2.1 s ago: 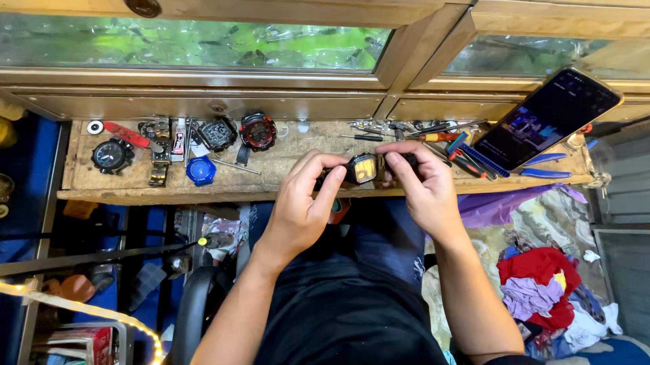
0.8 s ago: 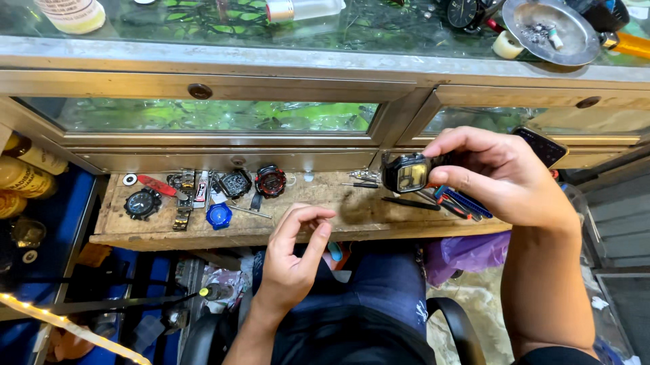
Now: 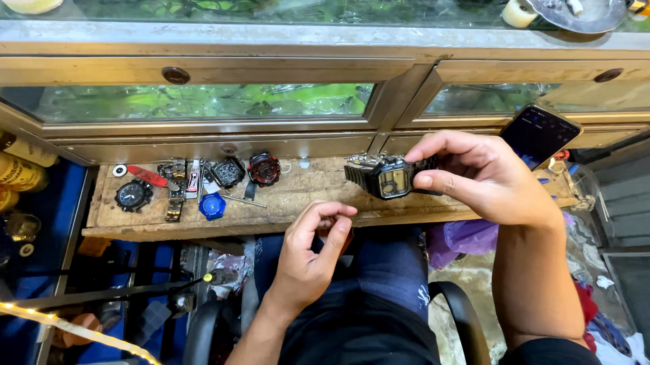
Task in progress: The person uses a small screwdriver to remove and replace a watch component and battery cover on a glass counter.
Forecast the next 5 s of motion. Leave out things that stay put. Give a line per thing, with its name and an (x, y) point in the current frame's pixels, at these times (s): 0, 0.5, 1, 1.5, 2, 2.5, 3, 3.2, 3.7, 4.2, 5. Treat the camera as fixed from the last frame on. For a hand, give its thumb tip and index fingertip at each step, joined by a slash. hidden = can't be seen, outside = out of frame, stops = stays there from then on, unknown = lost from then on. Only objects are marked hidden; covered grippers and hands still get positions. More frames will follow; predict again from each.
black square digital wristwatch: (392, 180) (364, 218) (365, 225) (365, 229) (356, 204) (334, 195) (325, 193) stops
small black precision screwdriver: (358, 170) (358, 170) (358, 170) (358, 170) (358, 170) (358, 170) (358, 170) (353, 171) (342, 170) (334, 168) (326, 167)
left hand: (345, 221)/(353, 216) (367, 235)/(351, 200) (370, 241)/(355, 207) (373, 247)/(355, 213) (336, 210)/(343, 196) (310, 187)/(325, 181) (339, 205)/(327, 190) stops
right hand: (418, 181)/(408, 162) (384, 216)/(373, 203) (384, 222)/(373, 210) (384, 226)/(372, 214) (372, 210)/(366, 202) (352, 210)/(344, 203) (365, 177)/(364, 167) (361, 176)/(365, 171) (352, 164)/(346, 159) (337, 165)/(332, 157) (326, 167)/(324, 149)

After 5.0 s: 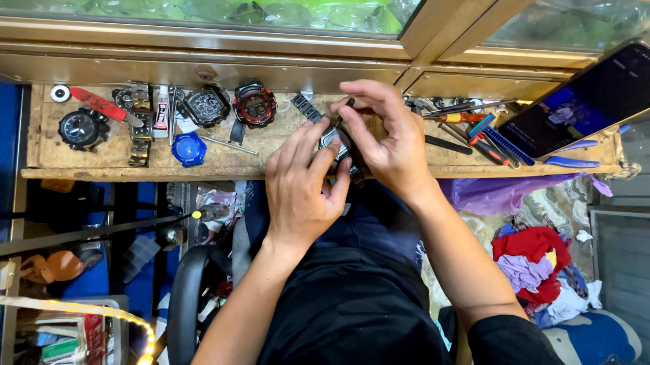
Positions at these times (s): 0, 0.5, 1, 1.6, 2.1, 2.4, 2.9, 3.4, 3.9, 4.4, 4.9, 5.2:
small black precision screwdriver: (343, 109) (342, 113) (341, 115) (344, 111) (346, 110) (345, 110) (347, 112) (352, 106) (357, 121) (352, 124) stops
right hand: (341, 108)/(341, 83) (337, 112)/(342, 100) (340, 112)/(332, 96) (335, 115)/(339, 99) (340, 111)/(342, 99) (351, 107)/(339, 87) (348, 111)/(347, 94) (358, 104)/(347, 84) (338, 130)/(339, 126) stops

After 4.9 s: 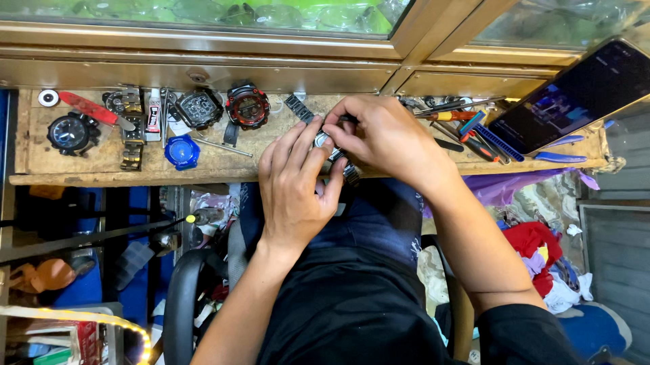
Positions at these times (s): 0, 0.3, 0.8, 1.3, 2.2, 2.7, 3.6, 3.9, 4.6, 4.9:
small black precision screwdriver: (345, 120) (341, 121) (364, 111) (369, 120) (361, 126) (354, 131) (350, 136) (349, 135) (351, 139) (350, 141)
right hand: (330, 131)/(332, 125) (330, 133)/(331, 128) (346, 109)/(340, 106) (372, 122)/(377, 103) (357, 132)/(370, 111) (349, 138)/(366, 123) (346, 139)/(348, 121) (349, 139)/(357, 126) (356, 133)/(354, 118) (351, 134)/(354, 122)

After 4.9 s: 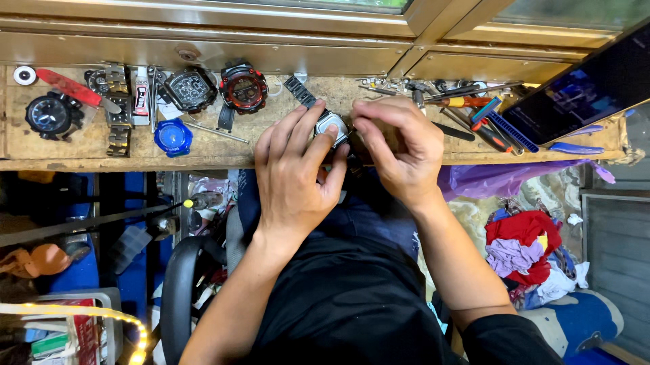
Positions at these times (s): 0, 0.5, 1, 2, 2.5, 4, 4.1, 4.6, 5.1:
small black precision screwdriver: (354, 129) (350, 130) (351, 127) (352, 129) (397, 117) (364, 124) (361, 129) (355, 129) (352, 130)
right hand: (355, 121)/(359, 107) (350, 127)/(363, 118) (352, 127)/(358, 112) (356, 124)/(359, 105) (384, 114)/(375, 108) (376, 118)/(379, 109) (366, 126)/(370, 119) (351, 131)/(357, 124) (347, 133)/(356, 122)

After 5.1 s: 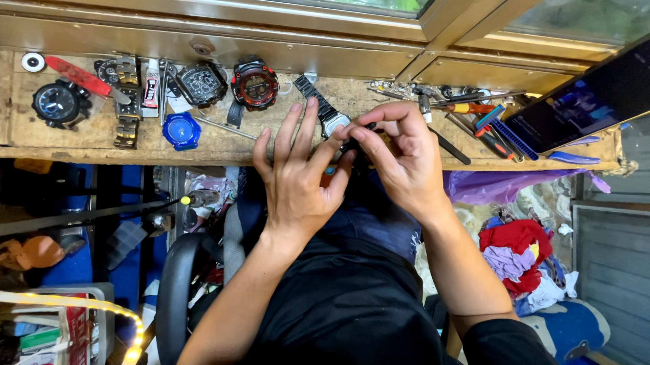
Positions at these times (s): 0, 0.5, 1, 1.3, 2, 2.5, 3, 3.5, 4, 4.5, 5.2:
small black precision screwdriver: (364, 130) (355, 132) (353, 137) (352, 140) (348, 142) (352, 139) (357, 137) (364, 129) (364, 141) (361, 145) (403, 106)
right hand: (359, 133)/(368, 122) (346, 141)/(347, 124) (351, 145)/(351, 132) (359, 139)/(350, 126) (353, 136)/(350, 128) (362, 132)/(355, 116) (365, 138)/(372, 121) (371, 133)/(373, 108) (343, 149)/(352, 150) (346, 154)/(346, 146) (373, 99)/(367, 96)

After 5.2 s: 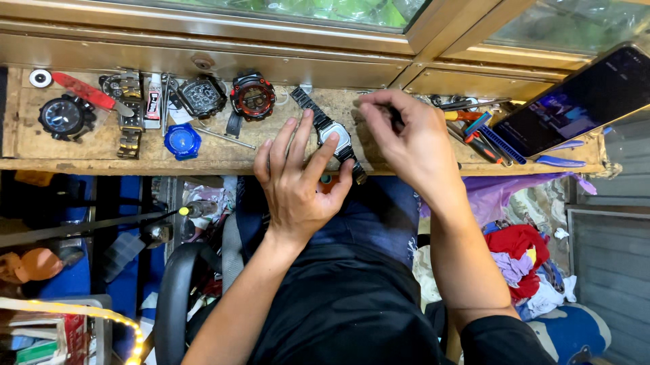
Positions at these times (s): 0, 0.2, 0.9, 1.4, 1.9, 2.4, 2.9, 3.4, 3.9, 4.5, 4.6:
small black precision screwdriver: (393, 115) (393, 92) (339, 107) (339, 108) (332, 116) stops
right hand: (364, 108)/(359, 105) (395, 94)/(364, 69) (333, 110)/(335, 100) (331, 111)/(336, 101) (327, 119)/(313, 89) (326, 117)/(325, 101) (324, 116)/(326, 111) (336, 113)/(340, 94) (337, 112)/(329, 101) (333, 110)/(331, 100) (341, 110)/(328, 95)

